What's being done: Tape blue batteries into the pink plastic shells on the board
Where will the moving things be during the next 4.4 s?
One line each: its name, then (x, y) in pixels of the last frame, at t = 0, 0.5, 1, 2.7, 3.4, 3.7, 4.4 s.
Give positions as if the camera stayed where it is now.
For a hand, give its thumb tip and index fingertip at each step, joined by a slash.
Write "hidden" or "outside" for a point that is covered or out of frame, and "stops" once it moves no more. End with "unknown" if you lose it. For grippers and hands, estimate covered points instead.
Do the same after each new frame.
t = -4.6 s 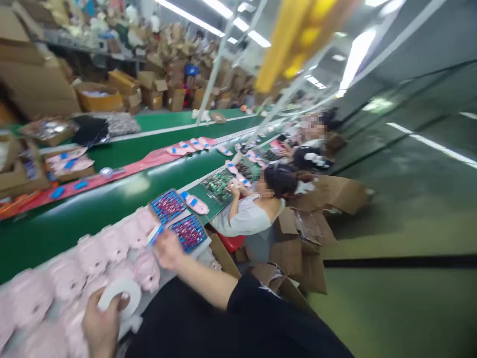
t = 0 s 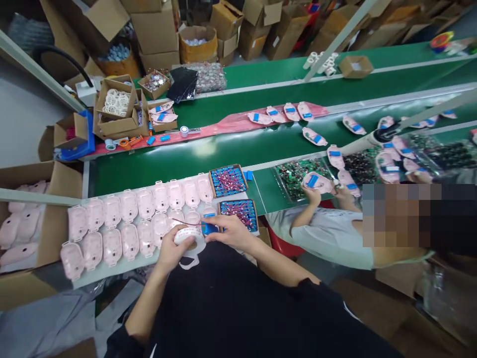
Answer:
white tape roll: (188, 239) (196, 235) hidden (149, 255) (221, 221) (231, 218) (226, 221)
blue battery: (209, 229) (212, 222) (229, 193) hidden (195, 218) (195, 218) hidden
pink plastic shell: (317, 183) (317, 183) (317, 183) (317, 183) (237, 190) (236, 199) (210, 217)
blue battery: (312, 181) (312, 181) (312, 181) (312, 181) (236, 194) (239, 198) (236, 207)
small green circuit board: hidden hidden hidden (246, 199) hidden hidden (220, 212)
left hand: (196, 236)/(191, 230) (190, 227)/(184, 223) unknown
right hand: (206, 239)/(202, 220) (203, 237)/(202, 216) (229, 188)/(230, 182) unknown

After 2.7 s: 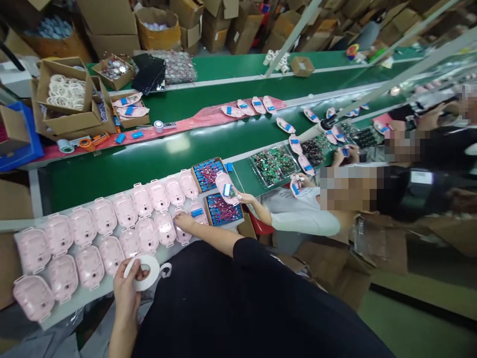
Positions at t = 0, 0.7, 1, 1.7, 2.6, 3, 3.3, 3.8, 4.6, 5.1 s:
white tape roll: (142, 271) (209, 218) (217, 213) stops
pink plastic shell: (227, 188) (223, 183) (226, 192) (200, 215) (208, 246) (209, 249) (208, 256) (201, 250) stops
blue battery: (227, 189) (226, 186) (234, 189) (240, 200) (223, 215) (227, 217) (223, 215) (236, 207) (243, 208) (205, 239)
small green circuit board: (233, 192) hidden hidden (206, 209) (195, 224) (192, 237) (194, 242) (184, 227) (223, 186) (243, 166)
left hand: (140, 259)/(135, 262) (207, 209)/(205, 212) (214, 204)/(206, 198) (183, 209)/(172, 192) (199, 226)/(200, 220) (195, 223)/(196, 233) (196, 228)/(195, 239) (190, 227)/(188, 243) (193, 243)/(180, 230) (179, 236)/(195, 228)

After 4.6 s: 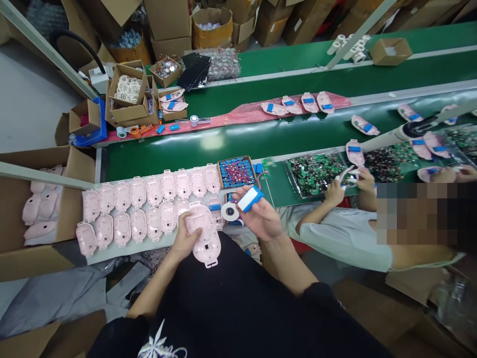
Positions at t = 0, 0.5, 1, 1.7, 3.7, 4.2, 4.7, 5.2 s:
white tape roll: (230, 212) (230, 212) (230, 212) (230, 212) (167, 236) (183, 231) (180, 238) (184, 229)
pink plastic shell: (203, 235) (205, 236) (207, 239) (276, 193) (278, 188) stops
blue battery: (249, 199) (205, 223) (199, 223) (280, 180) hidden (271, 176) stops
small green circuit board: (243, 188) (274, 169) stops
blue battery: (259, 169) (259, 169) (259, 169) (259, 169) hidden (254, 178) (236, 192) (205, 215)
left hand: (201, 228)/(192, 214) (189, 218)/(206, 216) (196, 215)/(205, 211) (187, 229)/(184, 231) (165, 238)/(160, 234) (181, 231)/(176, 225) (178, 233)/(176, 228) (186, 226)/(184, 223)
right hand: (252, 204)/(245, 191) (210, 229)/(205, 215) (206, 226)/(197, 218) (281, 187)/(278, 181) unknown

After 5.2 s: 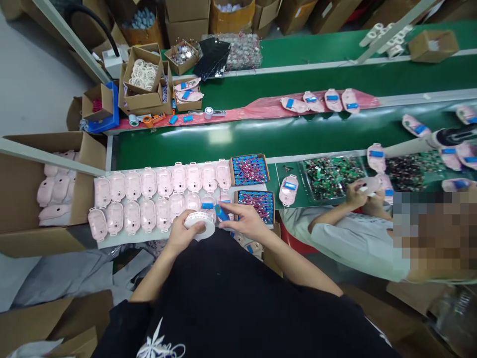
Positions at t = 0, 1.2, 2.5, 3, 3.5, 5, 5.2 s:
white tape roll: (200, 224) (172, 232) (171, 229) (203, 211) (218, 216) (205, 222) (195, 220)
blue battery: (221, 212) (222, 170) stops
blue battery: hidden hidden hidden hidden hidden (223, 208) (213, 196)
left hand: (203, 222)/(199, 218) (169, 222)/(165, 227) (166, 229)/(162, 225) (201, 207)/(196, 207) (216, 210)/(211, 204) (207, 215)/(201, 214) (194, 211)/(190, 214)
right hand: (219, 226)/(216, 204) (225, 173)/(219, 167) (199, 203)/(197, 191) (266, 176)/(262, 177) unknown

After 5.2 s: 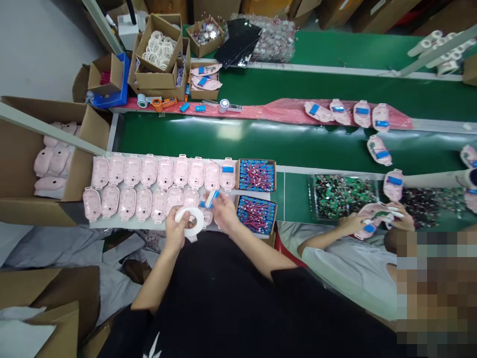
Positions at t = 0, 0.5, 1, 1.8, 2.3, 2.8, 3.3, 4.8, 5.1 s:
white tape roll: (189, 220) (154, 225) (156, 212) (173, 214) (180, 229) (210, 221) (208, 226) (134, 214) (139, 200)
blue battery: (212, 198) (211, 171) (206, 172) (210, 171) stops
blue battery: hidden hidden hidden hidden hidden (259, 204) (225, 217) (192, 167) (193, 167)
left hand: (190, 212)/(185, 212) (154, 214)/(153, 216) (153, 203)/(153, 205) (167, 208)/(164, 213) (173, 225)/(173, 217) (211, 220)/(204, 209) (214, 223)/(208, 214) (131, 205)/(132, 208) (125, 195)/(136, 194)
right hand: (211, 195)/(213, 185) (214, 175)/(209, 170) (209, 176)/(205, 172) (262, 174)/(261, 169) (269, 158)/(265, 158) (268, 196)/(256, 192) (228, 212)/(217, 206) (195, 170)/(191, 167) (168, 193)/(167, 189)

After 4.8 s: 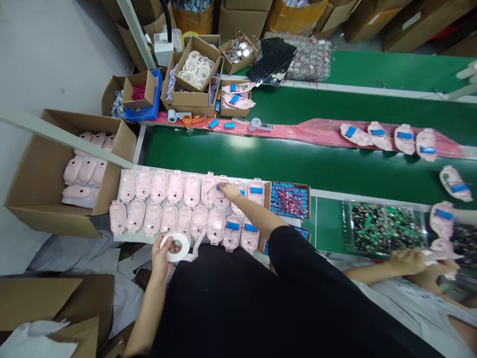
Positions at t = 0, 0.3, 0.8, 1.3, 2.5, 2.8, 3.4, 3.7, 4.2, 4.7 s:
white tape roll: (174, 247) (187, 237) (199, 272) (234, 296) (254, 280) (253, 275) (265, 286) (252, 274) (169, 260) (173, 242)
blue battery: hidden hidden hidden hidden hidden (313, 235) (303, 290) (275, 274) (218, 219) (211, 219)
left hand: (173, 237)/(171, 238) (177, 235)/(180, 227) (194, 272)/(189, 265) (232, 295)/(219, 287) (255, 274)/(248, 261) (256, 272)/(247, 257) (275, 289)/(265, 271) (262, 273)/(250, 259) (171, 251)/(169, 246) (171, 235)/(173, 230)
right hand: (223, 190)/(218, 187) (207, 222)/(203, 216) (302, 202)/(295, 196) (302, 189)/(302, 188) (314, 191)/(306, 188) (326, 219)/(316, 220) (300, 289)/(291, 274) (274, 286)/(263, 255) (220, 225)/(218, 218) (210, 224)/(209, 217)

